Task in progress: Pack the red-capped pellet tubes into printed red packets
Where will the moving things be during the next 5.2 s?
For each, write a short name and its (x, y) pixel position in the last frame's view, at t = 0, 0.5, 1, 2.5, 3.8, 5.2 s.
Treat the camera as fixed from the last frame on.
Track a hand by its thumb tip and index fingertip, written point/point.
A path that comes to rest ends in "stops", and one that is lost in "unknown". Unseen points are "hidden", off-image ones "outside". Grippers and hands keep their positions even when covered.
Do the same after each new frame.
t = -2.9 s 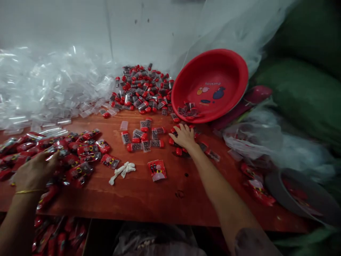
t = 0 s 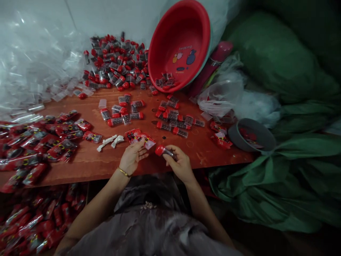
printed red packet: (145, 141) (149, 142) (150, 142) (124, 134) hidden hidden
red-capped pellet tube: (166, 152) (161, 157) (162, 154) (130, 140) hidden hidden
printed red packet: hidden hidden hidden hidden (145, 134) (150, 147)
red-capped pellet tube: (180, 132) (180, 132) (180, 132) (180, 132) (180, 132) (160, 156)
left hand: (147, 138)/(146, 142) (150, 141)/(149, 146) (152, 143)/(151, 148) (126, 133)/(128, 139) (143, 138)/(142, 137) (151, 142)/(150, 143)
right hand: (163, 153)/(164, 148) (158, 159)/(159, 154) (160, 154)/(161, 151) (158, 138)/(159, 137) (148, 138)/(147, 145) (167, 155)/(163, 158)

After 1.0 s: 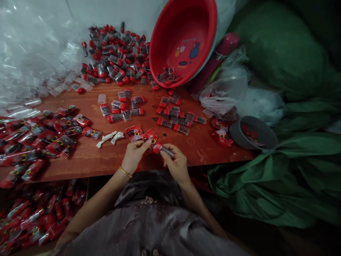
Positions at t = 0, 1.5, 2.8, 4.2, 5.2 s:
printed red packet: (151, 139) (124, 130) hidden hidden hidden
red-capped pellet tube: (163, 151) (130, 136) hidden hidden hidden
printed red packet: hidden hidden (145, 130) (151, 144) (145, 136)
red-capped pellet tube: (181, 129) (181, 129) (181, 129) (161, 153) (150, 141)
left hand: (153, 140)/(151, 145) (127, 130)/(128, 135) (144, 134)/(142, 134) (152, 139)/(151, 140) (154, 138)/(152, 140)
right hand: (161, 151)/(162, 148) (159, 134)/(160, 134) (149, 134)/(148, 142) (168, 152)/(163, 155) (158, 146)/(155, 145)

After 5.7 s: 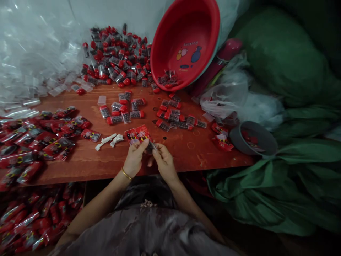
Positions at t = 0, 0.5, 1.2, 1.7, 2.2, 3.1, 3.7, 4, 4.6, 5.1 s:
printed red packet: (143, 134) (80, 118) hidden hidden hidden hidden hidden hidden hidden hidden
red-capped pellet tube: (149, 143) (85, 120) hidden hidden hidden hidden hidden hidden hidden hidden
printed red packet: hidden hidden hidden (132, 136) (140, 139) (147, 140) (143, 139) (143, 140) (149, 145) (148, 141)
red-capped pellet tube: hidden (163, 124) (167, 141) (171, 142) (171, 142) (171, 142) (168, 143) (164, 155) (162, 156) (159, 150)
crumpled white cloth: (109, 141) (109, 141) (109, 141) (116, 139) (109, 141) stops
left hand: (151, 140)/(151, 146) (85, 120)/(95, 123) (134, 138)/(136, 137) (117, 139)/(115, 136) unknown
right hand: (154, 148)/(152, 148) (155, 128)/(156, 122) (162, 143)/(163, 137) (134, 137)/(140, 138) (142, 138)/(140, 143) (149, 143)/(149, 150) (166, 146)/(170, 141) (161, 159)/(162, 149) (158, 162)/(158, 152) (156, 154)/(158, 146)

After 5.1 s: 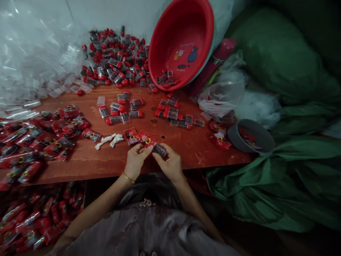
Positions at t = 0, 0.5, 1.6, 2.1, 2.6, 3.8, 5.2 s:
red-capped pellet tube: (157, 149) (151, 146) hidden hidden hidden hidden hidden
printed red packet: hidden hidden hidden (132, 135) (138, 138) (148, 123) (146, 125)
red-capped pellet tube: hidden hidden (171, 137) (169, 139) (169, 139) (169, 139) (161, 155)
crumpled white cloth: (109, 140) (109, 140) (115, 139) (118, 141) (109, 143) stops
left hand: (153, 146)/(151, 146) (153, 145)/(152, 146) (118, 140)/(116, 137) (120, 144)/(120, 140) unknown
right hand: (154, 153)/(157, 145) (152, 150)/(151, 148) (158, 146)/(158, 140) (135, 135)/(138, 137) (140, 135)/(140, 144) (151, 123)/(149, 132) (159, 161)/(161, 150)

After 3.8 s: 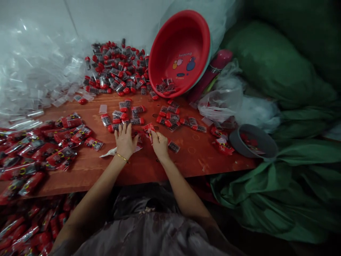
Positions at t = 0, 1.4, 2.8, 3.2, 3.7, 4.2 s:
printed red packet: hidden (152, 150) (151, 144) (146, 141) (109, 135) hidden
red-capped pellet tube: (173, 146) (165, 163) (157, 155) (154, 150) (115, 141) hidden
red-capped pellet tube: hidden hidden hidden hidden (165, 123) (168, 137)
left hand: (137, 135)/(133, 127) (154, 147)/(152, 147) (160, 151)/(158, 151) (156, 148)/(155, 149) (114, 138)/(117, 140) (135, 139)/(131, 136)
right hand: (153, 131)/(152, 140) (163, 170)/(165, 158) (154, 158)/(156, 151) (155, 157)/(156, 152) (159, 132)/(162, 130) (157, 144)/(158, 139)

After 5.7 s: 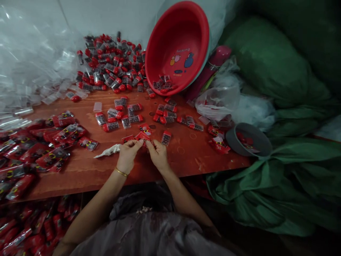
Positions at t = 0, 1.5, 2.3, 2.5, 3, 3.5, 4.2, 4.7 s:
printed red packet: (143, 138) (148, 151) (146, 154) (147, 157) (143, 149) (143, 144) (143, 144) (139, 143)
red-capped pellet tube: (166, 138) (166, 138) (166, 166) (161, 168) (156, 162) (154, 155) (149, 154) (145, 152)
left hand: (145, 140)/(141, 143) (143, 144)/(142, 148) (140, 145)/(139, 149) (141, 148)/(141, 149) (147, 151)/(146, 153) (149, 149)/(150, 153) (156, 152)/(155, 155) (148, 149)/(148, 154)
right hand: (147, 141)/(149, 151) (167, 146)/(157, 151) (169, 166)/(167, 170) (165, 168)/(164, 172) (158, 164)/(157, 168) (154, 159)/(152, 159) (153, 156)/(149, 161) (146, 159)/(145, 156)

